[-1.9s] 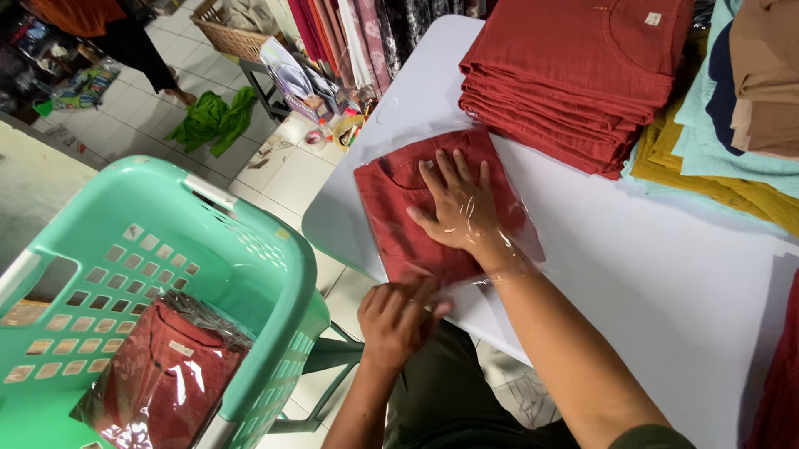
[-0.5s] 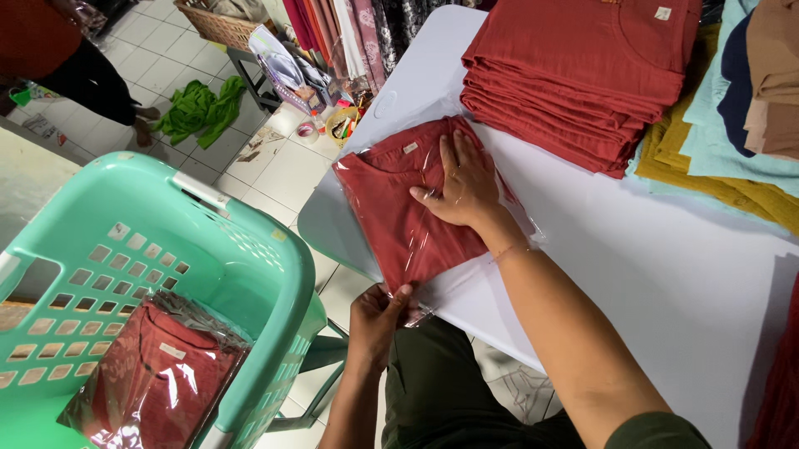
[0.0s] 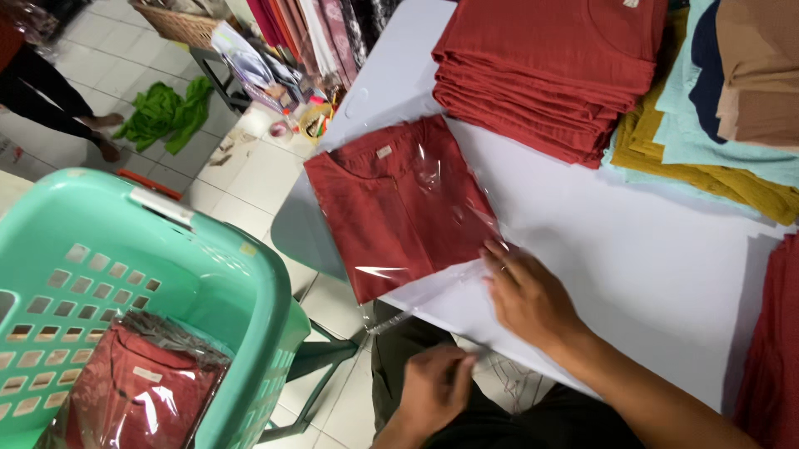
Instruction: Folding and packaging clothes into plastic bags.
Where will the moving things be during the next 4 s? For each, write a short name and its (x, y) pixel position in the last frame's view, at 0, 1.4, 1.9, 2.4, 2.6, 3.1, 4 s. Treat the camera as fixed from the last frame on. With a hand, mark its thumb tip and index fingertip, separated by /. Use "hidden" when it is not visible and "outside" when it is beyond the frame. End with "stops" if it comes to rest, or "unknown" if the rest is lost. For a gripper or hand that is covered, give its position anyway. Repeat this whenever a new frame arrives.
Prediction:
red folded shirt in clear plastic bag: (402, 207) (403, 191) (406, 193) (405, 197) (415, 219) (407, 203) (384, 179)
left hand: (463, 348)/(471, 351) (461, 247)/(476, 214) (390, 287)/(337, 266) (376, 289)/(350, 273) (393, 328)/(365, 298) (389, 317)/(354, 276) (332, 237)/(355, 233)
right hand: (487, 276)/(481, 253) (512, 229)/(508, 214) (533, 254)/(508, 211) (479, 214)/(494, 191) (497, 228)/(500, 219) (493, 211)/(501, 184) (388, 145)/(399, 156)

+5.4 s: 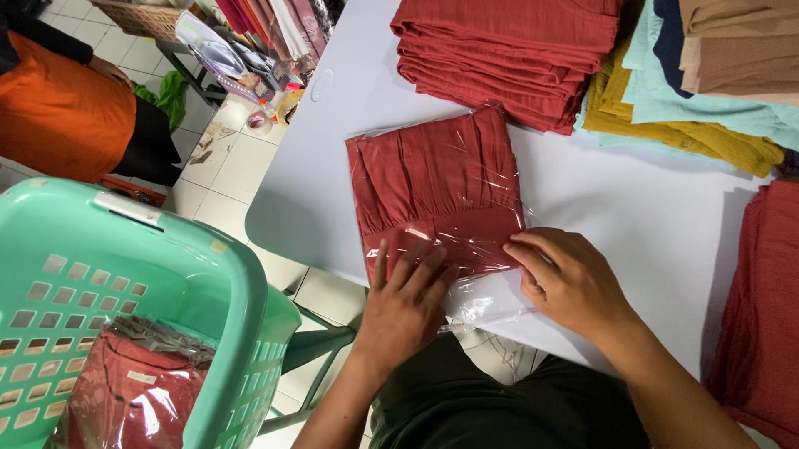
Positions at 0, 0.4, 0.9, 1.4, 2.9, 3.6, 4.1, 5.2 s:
thin clear adhesive backing strip: hidden hidden hidden hidden (462, 307) (396, 310) (465, 296) (566, 284)
left hand: (438, 301)/(455, 270) (477, 252)/(492, 238) (467, 310)/(449, 258) (371, 303)/(379, 308) (373, 307)/(379, 309) (373, 305)/(379, 307) (372, 306)/(375, 311) (372, 308)/(373, 312)
right hand: (526, 265)/(505, 246) (530, 256)/(506, 254) (509, 272)/(501, 252) (398, 286)/(396, 274) (375, 318)/(382, 328) (395, 317)/(404, 322) (492, 300)/(505, 313) (577, 294)/(586, 299)

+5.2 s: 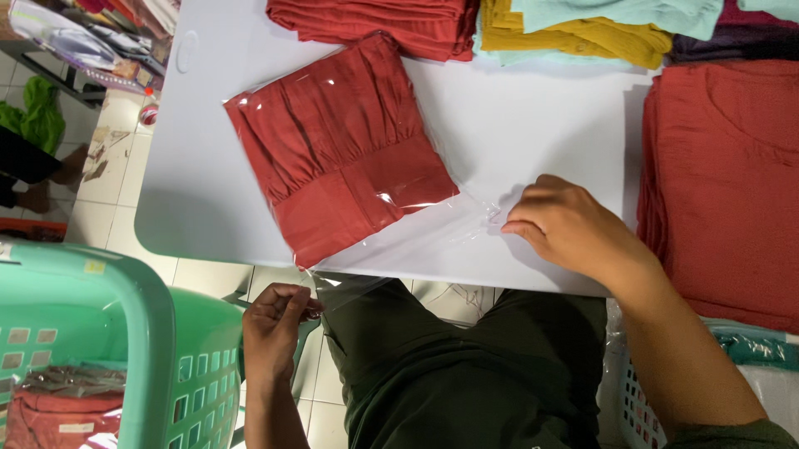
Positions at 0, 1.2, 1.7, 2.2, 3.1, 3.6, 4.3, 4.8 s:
thin clear adhesive backing strip: (494, 220) hidden (471, 298) (503, 218) (627, 351) (665, 331) hidden hidden
left hand: (305, 291)/(307, 295) (285, 283)/(287, 277) (315, 294)/(298, 291) (321, 301)/(318, 298) (331, 302)/(328, 304) unknown
right hand: (504, 226)/(512, 229) (523, 331)/(491, 326) (503, 315)/(481, 298) (521, 199)/(484, 190) (627, 324)/(636, 339) (663, 343)/(680, 317) (612, 301)/(601, 283) (469, 223)/(460, 223)

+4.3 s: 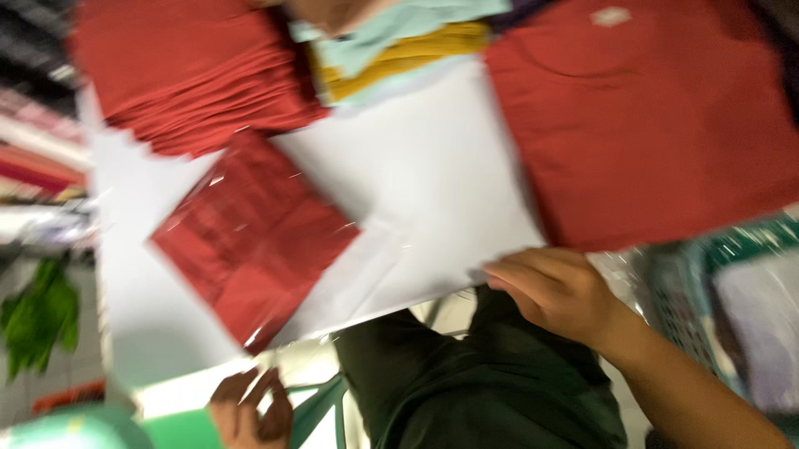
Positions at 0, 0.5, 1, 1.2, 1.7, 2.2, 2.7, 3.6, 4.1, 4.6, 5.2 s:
red folded shirt in clear plastic bag: (253, 237) (253, 237) (264, 242) (266, 237) (259, 234) (267, 236) (272, 235) (268, 235) (274, 230) (276, 229) (291, 221)
left hand: (273, 364)/(270, 373) (282, 386)/(275, 382) (262, 386)/(262, 385) (246, 373)/(246, 372) (206, 357)/(215, 353) (223, 337)/(230, 337) (231, 332)/(219, 336) (199, 243)/(176, 216) (212, 230)/(196, 209) (213, 232)/(190, 211) (159, 352)/(177, 336)
right hand: (505, 275)/(489, 263) (377, 250)/(367, 254) (395, 232)/(383, 239) (382, 228)/(374, 225) (358, 197)/(359, 199) (356, 215)/(361, 219) (361, 213)/(375, 214) (236, 230)/(194, 171) (241, 209)/(230, 170) (235, 218)/(221, 178) (195, 256)/(205, 244)

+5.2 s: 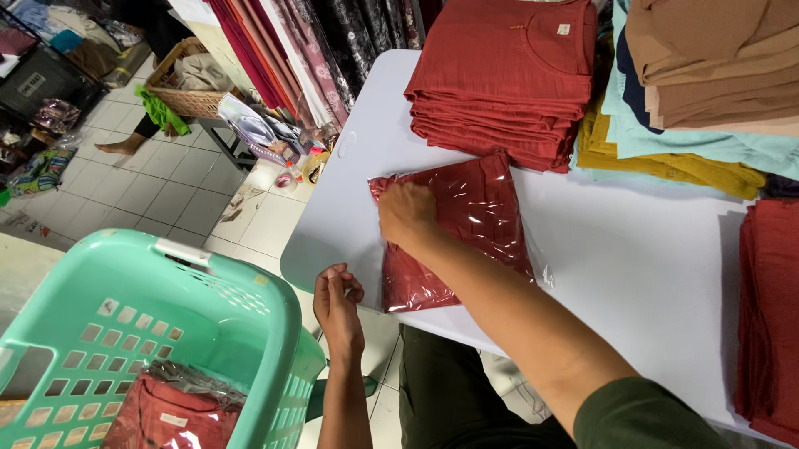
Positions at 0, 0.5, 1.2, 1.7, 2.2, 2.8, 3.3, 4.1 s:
red folded shirt in clear plastic bag: (454, 231) (423, 196) (458, 246) (463, 240) (456, 249) (273, 319) outside outside
left hand: (331, 270)/(345, 266) (356, 216)/(372, 222) (460, 240)/(430, 206) (464, 254)/(427, 211) (418, 283)/(406, 304) (238, 369)/(239, 380) outside outside
right hand: (385, 215)/(393, 210) (471, 130)/(461, 146) (495, 197)/(494, 164) (466, 211)/(462, 177) (485, 196)/(507, 197) (337, 227)/(357, 230) (158, 364)/(182, 336) outside/(107, 423)

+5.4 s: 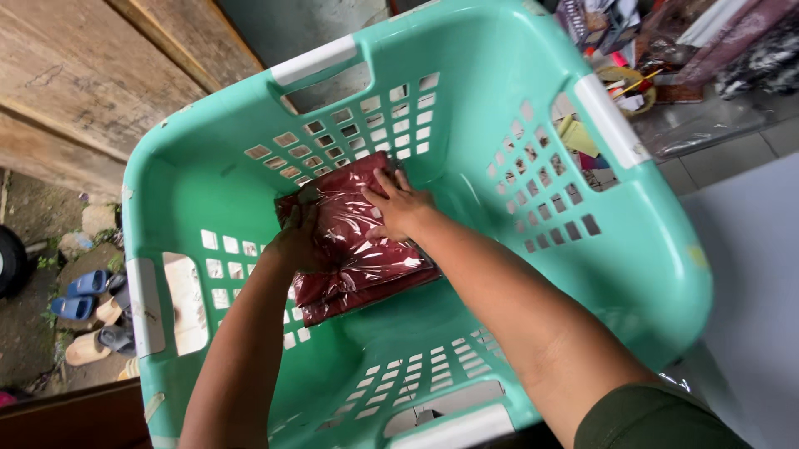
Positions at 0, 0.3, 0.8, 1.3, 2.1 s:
red folded shirt in clear plastic bag: (356, 231) (386, 231) (386, 231) hidden hidden
left hand: (333, 276)/(313, 207) (340, 246)/(331, 207) outside outside outside
right hand: (366, 239)/(366, 194) (448, 216)/(445, 185) outside outside outside

